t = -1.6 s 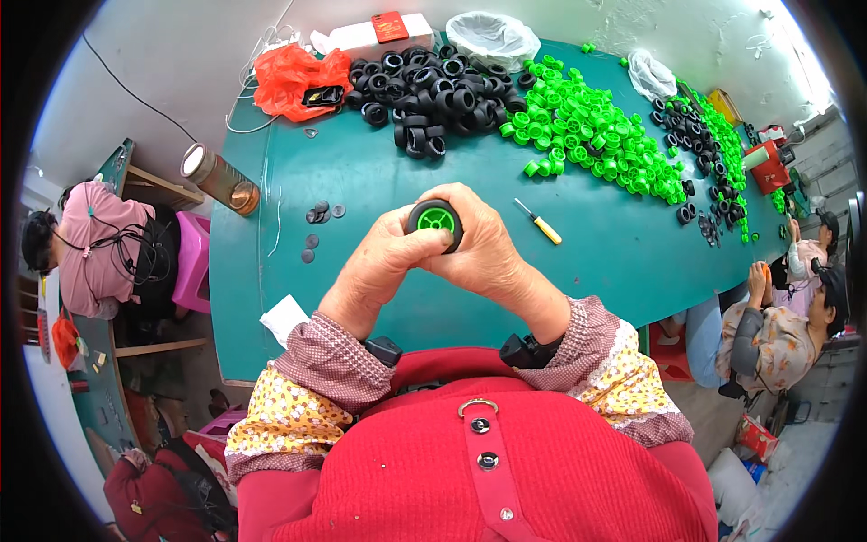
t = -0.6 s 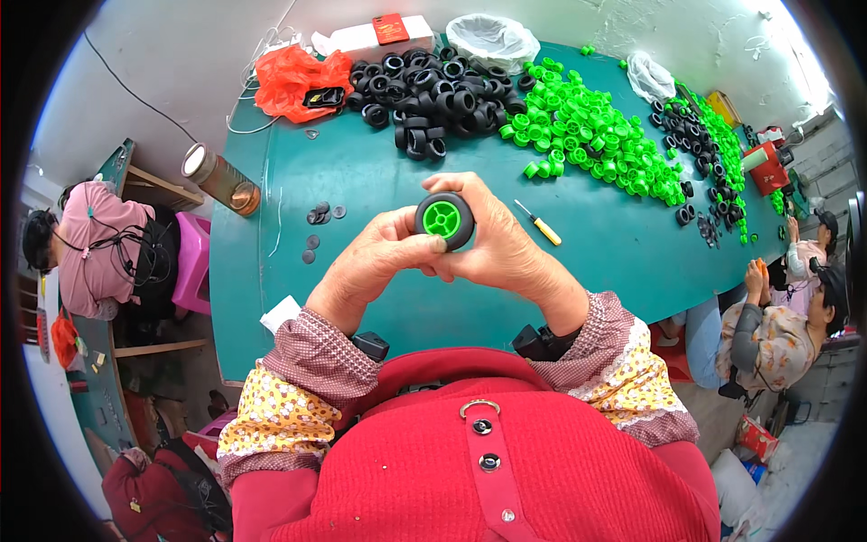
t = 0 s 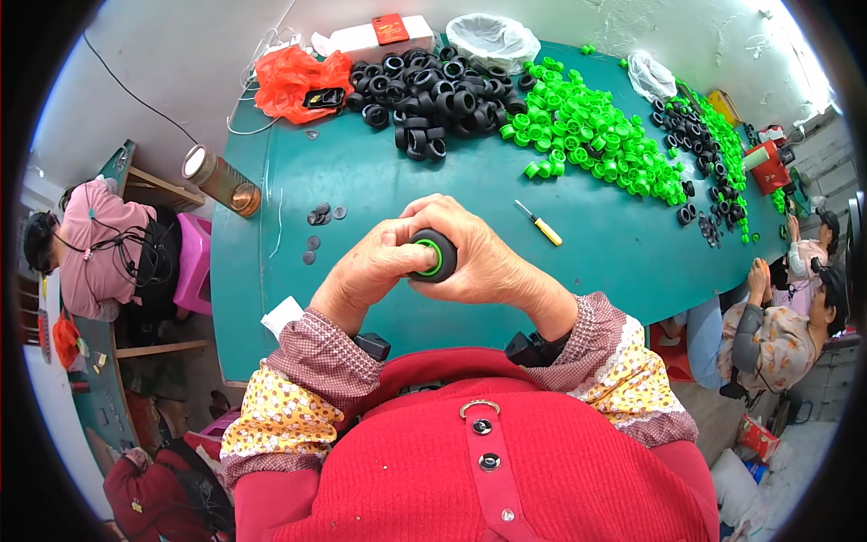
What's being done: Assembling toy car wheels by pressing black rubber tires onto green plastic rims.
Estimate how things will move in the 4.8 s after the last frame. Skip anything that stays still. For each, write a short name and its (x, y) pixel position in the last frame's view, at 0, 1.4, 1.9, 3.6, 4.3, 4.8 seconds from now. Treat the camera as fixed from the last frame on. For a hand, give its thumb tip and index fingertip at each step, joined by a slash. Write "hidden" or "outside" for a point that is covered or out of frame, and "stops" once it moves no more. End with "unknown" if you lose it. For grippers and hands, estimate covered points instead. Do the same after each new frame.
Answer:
black toy wheel with green rim: (431, 256) (424, 227) (433, 228) (421, 250) (421, 231) (418, 246)
left hand: (430, 251)/(451, 240) (430, 225)/(439, 213) (404, 192)/(433, 208) (403, 199)/(432, 197) (397, 185)/(436, 197) (380, 178)/(441, 194)
right hand: (418, 277)/(409, 232) (423, 258)/(430, 192) (418, 253)/(425, 211) (416, 272)/(412, 215) (415, 278)/(422, 202) (415, 278)/(409, 221)

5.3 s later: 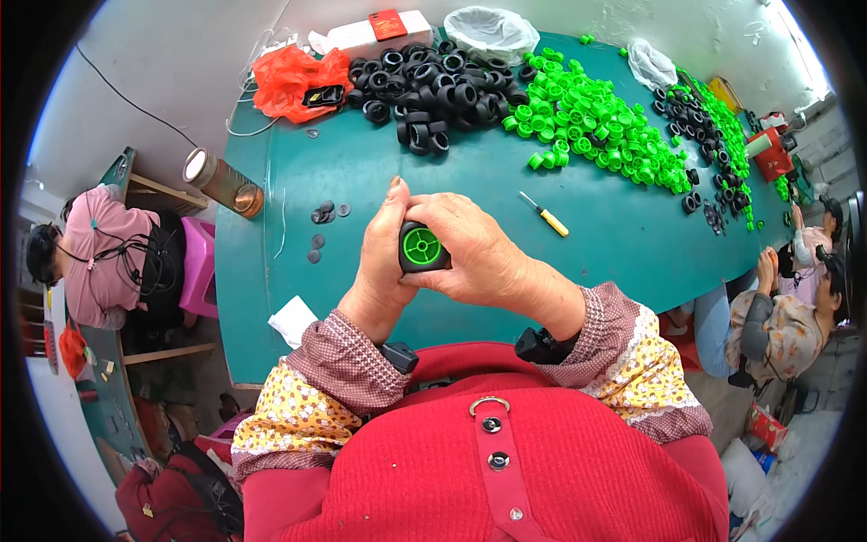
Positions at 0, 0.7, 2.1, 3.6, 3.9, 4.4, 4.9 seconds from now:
black toy wheel with green rim: (423, 247) (466, 242) (484, 247) (485, 203) (492, 212) (488, 225) (619, 320)
left hand: (390, 180)/(433, 191) (449, 220)/(464, 236) (453, 220)/(476, 241) (441, 219)/(460, 226) (487, 260)/(475, 193) (488, 249)/(481, 208) (413, 280)/(406, 251)
right hand: (413, 277)/(409, 222) (446, 271)/(458, 222) (496, 251)/(492, 261) (489, 214)/(469, 199) (525, 187)/(467, 209) (521, 192)/(472, 211) (628, 312)/(614, 314)

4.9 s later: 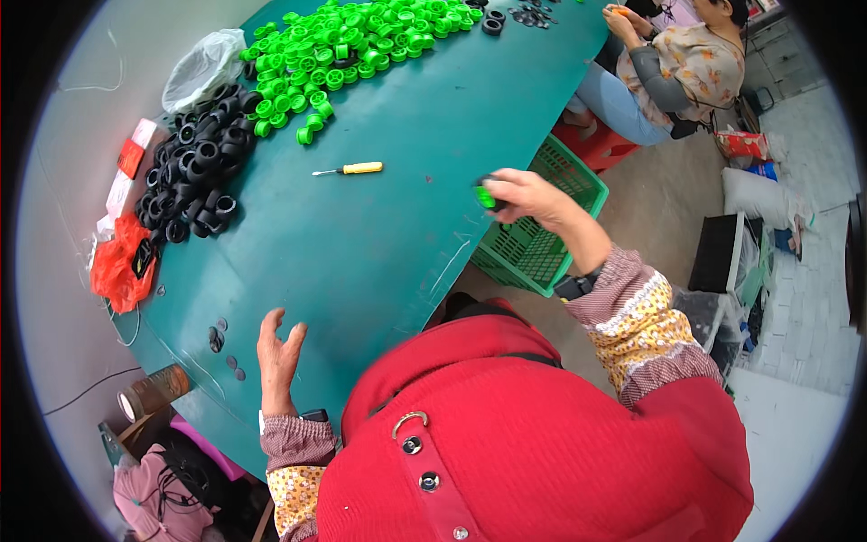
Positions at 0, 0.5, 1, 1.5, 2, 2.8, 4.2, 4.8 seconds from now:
pile of black rubber tires: (196, 165) (196, 165) (196, 165) (196, 165) (214, 184) (225, 198) (277, 196) (256, 208)
left hand: (303, 328)/(281, 310) (289, 340)/(275, 333) (270, 321)/(258, 313) (148, 223)/(145, 221) (151, 173)/(151, 173) (172, 177)/(174, 180) (211, 192)/(216, 196) (182, 245)/(166, 245)
right hand: (487, 183)/(482, 191) (554, 194)/(552, 201) (380, 162)/(382, 157) (201, 128)/(199, 111) (160, 150)/(166, 142) (177, 167)/(187, 152) (229, 173)/(225, 159) (425, 128)/(422, 102)

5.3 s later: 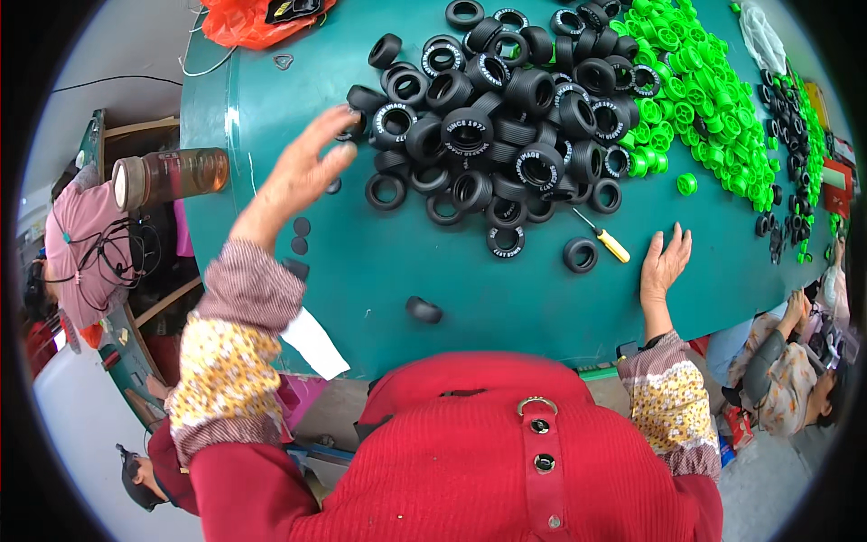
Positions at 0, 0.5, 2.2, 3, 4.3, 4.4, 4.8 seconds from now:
pair of black tires: outside outside outside (446, 109) hidden hidden hidden
black rubber tire: outside outside outside outside outside outside (408, 186)
left hand: (349, 152)/(355, 115) (336, 235)/(311, 186) outside (449, 129)/(457, 100) outside outside (392, 169)/(405, 152)

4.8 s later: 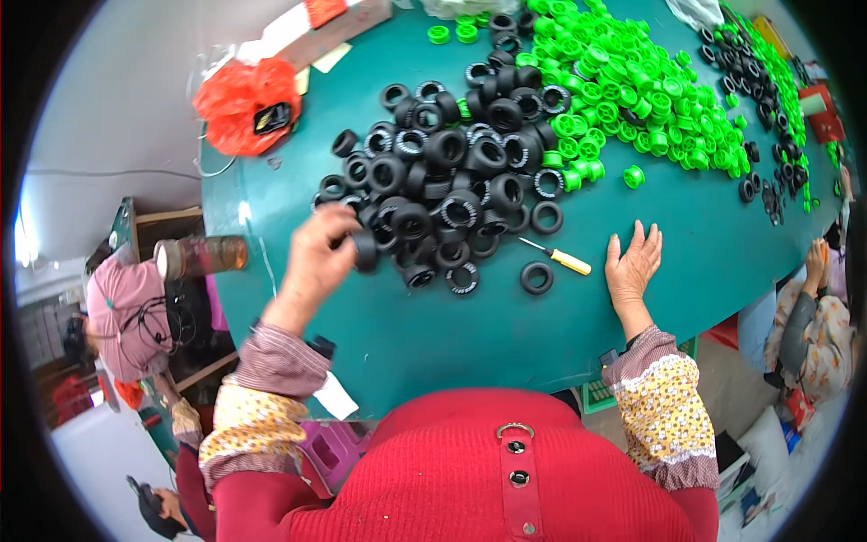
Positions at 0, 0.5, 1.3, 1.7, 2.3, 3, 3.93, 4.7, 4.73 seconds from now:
black rubber tire: (363, 251) (417, 297) (402, 313) stops
handful of black tires: (504, 37) (504, 37) (504, 37) (506, 40) (511, 46) (425, 236) (367, 293) stops
left hand: (351, 240)/(357, 225) (404, 302)/(404, 271) (440, 130)/(438, 93) (498, 52)/(508, 21) (505, 42)/(515, 31) (401, 235)/(429, 206) (355, 294)/(350, 275) (360, 314)/(342, 292) (360, 314)/(342, 291)

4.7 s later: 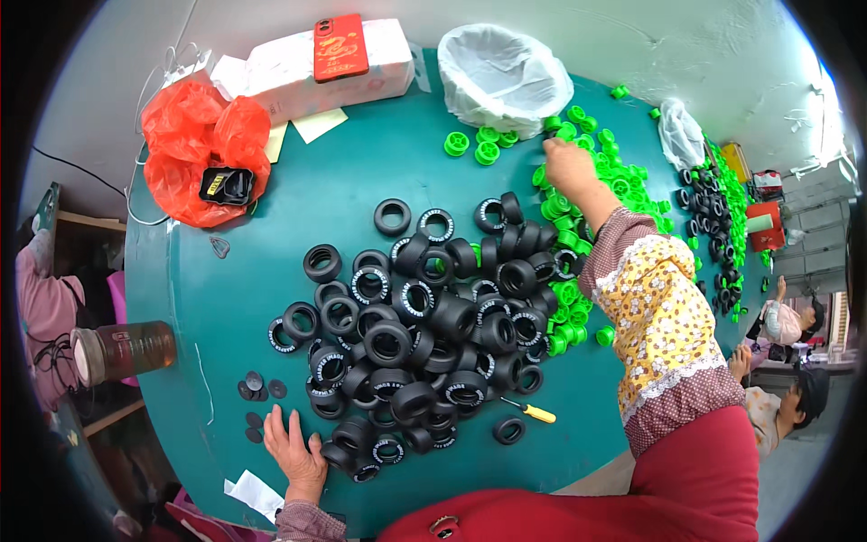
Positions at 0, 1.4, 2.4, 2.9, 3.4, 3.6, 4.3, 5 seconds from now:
black rubber tire: (509, 431) (503, 435) (506, 419) (495, 425) stops
left hand: (311, 438)/(292, 414) (312, 418)/(297, 396) (309, 414)/(288, 392) (318, 421)/(295, 398) (327, 422)/(301, 398) (329, 421)/(304, 394) (334, 429)/(305, 408) (323, 440)/(295, 421)
right hand: (549, 160)/(548, 155) (501, 445)/(507, 443) (501, 416)/(523, 385) (489, 422)/(510, 385) (534, 422)/(562, 383) (539, 433)/(563, 377) (543, 431)/(569, 377) (530, 448)/(555, 398)

